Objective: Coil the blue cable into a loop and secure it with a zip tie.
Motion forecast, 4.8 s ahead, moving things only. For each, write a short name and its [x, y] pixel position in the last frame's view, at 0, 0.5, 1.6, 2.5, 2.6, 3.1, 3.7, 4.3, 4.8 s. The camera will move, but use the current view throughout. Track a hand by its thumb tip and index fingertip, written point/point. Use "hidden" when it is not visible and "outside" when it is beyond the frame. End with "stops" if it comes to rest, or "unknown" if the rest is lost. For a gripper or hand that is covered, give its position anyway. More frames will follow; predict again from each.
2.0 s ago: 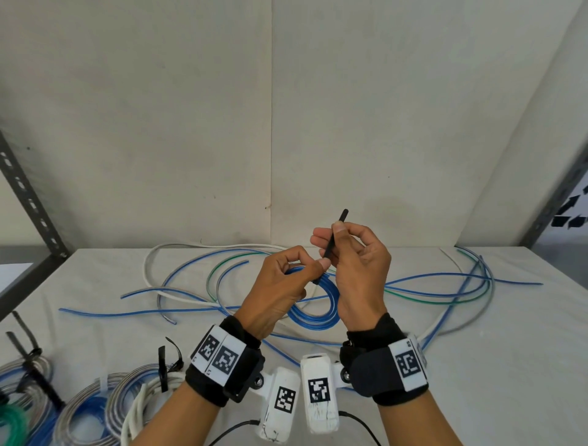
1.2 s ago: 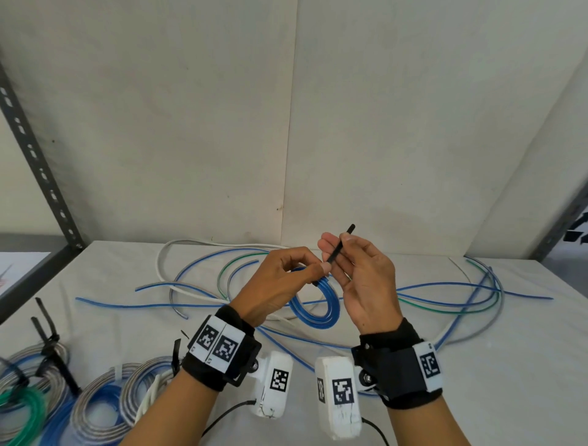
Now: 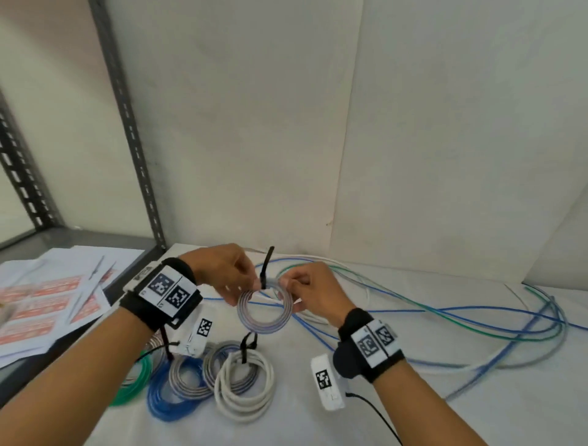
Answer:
blue and silver coiled cable: [265, 307] [193, 348] [212, 340] stops
black zip tie: [266, 268] [199, 305] hidden [207, 319] stops
blue cable: [287, 280] [287, 280] [337, 234] [348, 228] [352, 238] [339, 236] [332, 234] [354, 283] [359, 289]
left hand: [257, 286]/[251, 291] [192, 303]/[197, 306] [326, 219]/[319, 237] [319, 219]/[321, 223] [344, 223]/[353, 224] [336, 234]/[349, 233] [333, 228]/[347, 235] [351, 246]/[341, 241] [350, 273]/[351, 266]
right hand: [284, 282]/[281, 289] [230, 314]/[230, 321] [356, 246]/[356, 249] [371, 228]/[370, 227] [363, 237]/[366, 236] [353, 248]/[346, 242] [347, 254]/[340, 245] [367, 255]/[362, 252] [358, 260]/[352, 257]

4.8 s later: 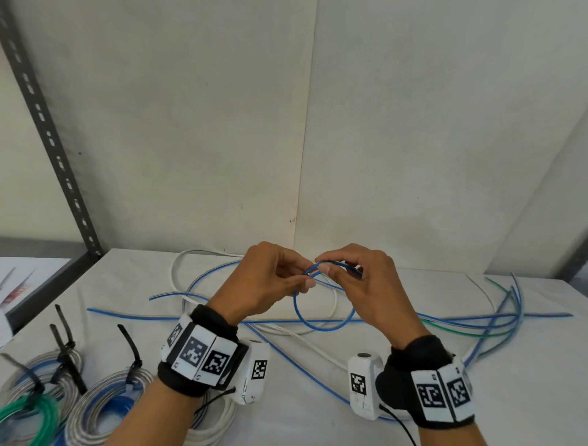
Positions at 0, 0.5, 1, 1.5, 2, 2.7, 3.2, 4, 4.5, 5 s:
blue cable: [324, 296] [302, 270] [298, 267] [289, 253] [301, 294] [292, 276] [291, 280] [290, 258] [291, 270] [293, 288]
left hand: [313, 280]/[315, 272] [295, 253]/[297, 243] [292, 252]/[294, 242] [277, 233]/[281, 224] [302, 252]/[291, 282] [294, 241]/[271, 267] [295, 246]/[277, 273] [274, 228]/[270, 253] [283, 238]/[290, 272] [295, 239]/[281, 277]
right hand: [322, 265]/[315, 263] [362, 234]/[360, 229] [335, 244]/[333, 234] [317, 249]/[318, 244] [307, 270]/[303, 268] [354, 235]/[353, 232] [313, 256]/[310, 253] [303, 257]/[304, 250] [310, 259]/[306, 255] [302, 266]/[294, 260]

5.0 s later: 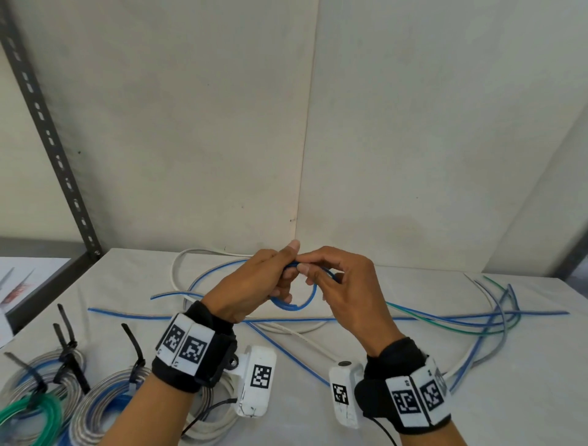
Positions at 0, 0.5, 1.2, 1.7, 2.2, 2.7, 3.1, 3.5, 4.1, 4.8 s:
blue cable: [296, 287] [292, 251] [297, 257] [295, 252] [307, 283] [288, 245] [312, 270] [312, 269] [307, 247] [302, 252]
left hand: [297, 238]/[283, 275] [270, 219]/[274, 247] [276, 224]/[275, 250] [272, 218]/[271, 243] [299, 239]/[293, 271] [262, 213]/[266, 240] [298, 232]/[303, 272] [309, 239]/[301, 267] [287, 222]/[298, 245] [274, 218]/[274, 246]
right hand: [304, 265]/[296, 259] [310, 250]/[307, 238] [324, 246]/[321, 249] [323, 244]/[322, 245] [316, 259]/[309, 256] [311, 249]/[312, 245] [327, 250]/[321, 246] [327, 248]/[324, 243] [324, 241]/[323, 232] [329, 241]/[325, 238]

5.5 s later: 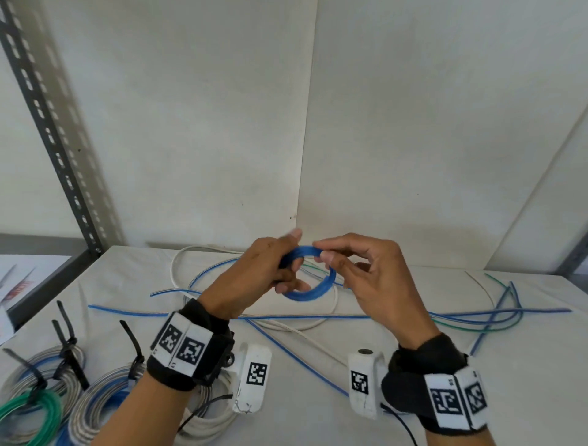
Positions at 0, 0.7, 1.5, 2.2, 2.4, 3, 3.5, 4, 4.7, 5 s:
blue cable: [308, 273] [298, 244] [301, 258] [304, 261] [310, 269] [308, 279] [295, 237] [312, 265] [300, 249] [306, 271]
left hand: [294, 228]/[295, 266] [274, 209]/[286, 241] [289, 221]/[288, 250] [284, 212]/[290, 259] [297, 222]/[301, 271] [301, 238]/[300, 275] [272, 215]/[280, 238] [296, 224]/[291, 257] [278, 219]/[292, 248] [303, 231]/[292, 265]
right hand: [326, 253]/[316, 246] [320, 241]/[321, 228] [325, 239]/[323, 234] [329, 241]/[324, 235] [330, 246]/[324, 240] [322, 254]/[313, 249] [328, 235]/[324, 220] [335, 244]/[324, 234] [333, 237]/[326, 225] [327, 251]/[317, 241]

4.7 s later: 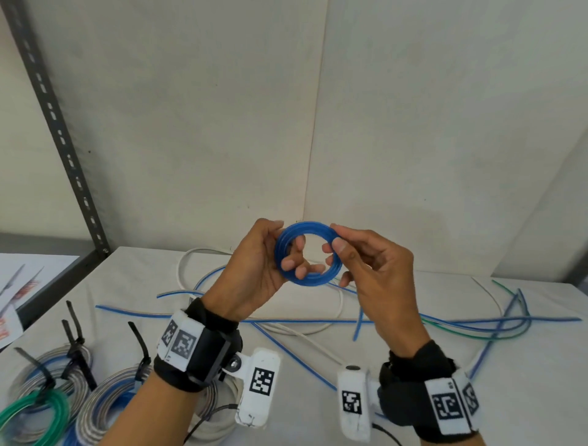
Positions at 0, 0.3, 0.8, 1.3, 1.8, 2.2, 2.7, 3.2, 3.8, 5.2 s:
blue cable: [309, 254] [314, 276] [309, 249] [314, 276] [298, 248] [313, 280] [306, 278] [301, 283] [420, 329] [360, 280]
left hand: [286, 224]/[301, 253] [312, 236]/[300, 270] [282, 208]/[280, 242] [298, 229]/[302, 262] [270, 211]/[278, 242] [304, 231]/[311, 273] [303, 238]/[297, 269] [298, 243]/[299, 273] [429, 293]/[420, 321] [359, 246]/[365, 268]
right hand: [341, 243]/[335, 230] [336, 256]/[325, 246] [339, 240]/[335, 231] [333, 249]/[324, 238] [324, 249]/[327, 240] [331, 259]/[325, 246] [328, 254]/[325, 249] [316, 266]/[312, 249] [450, 288]/[441, 308] [395, 261]/[395, 262]

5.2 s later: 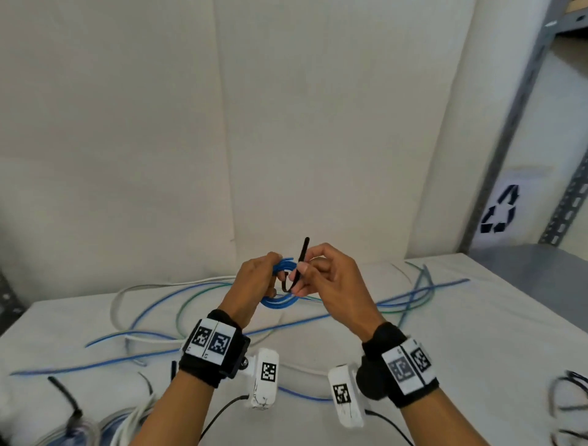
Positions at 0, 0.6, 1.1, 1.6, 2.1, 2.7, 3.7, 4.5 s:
blue cable: [280, 284] [236, 281] [240, 283] [244, 282] [260, 293] [287, 313] [291, 319] [277, 319]
black zip tie: [300, 263] [244, 266] [250, 271] [256, 273] [266, 278] [301, 273] [309, 272] [292, 271]
left hand: [275, 255]/[282, 273] [230, 250]/[242, 257] [239, 254]/[250, 255] [249, 255]/[258, 257] [259, 264]/[268, 269] [294, 279]/[296, 295] [304, 287]/[302, 299] [288, 282]/[286, 299]
right hand: [302, 263]/[303, 263] [254, 259]/[246, 272] [261, 261]/[257, 282] [262, 257]/[259, 282] [270, 256]/[266, 259] [311, 245]/[305, 247] [319, 249]/[314, 248] [304, 247]/[297, 246]

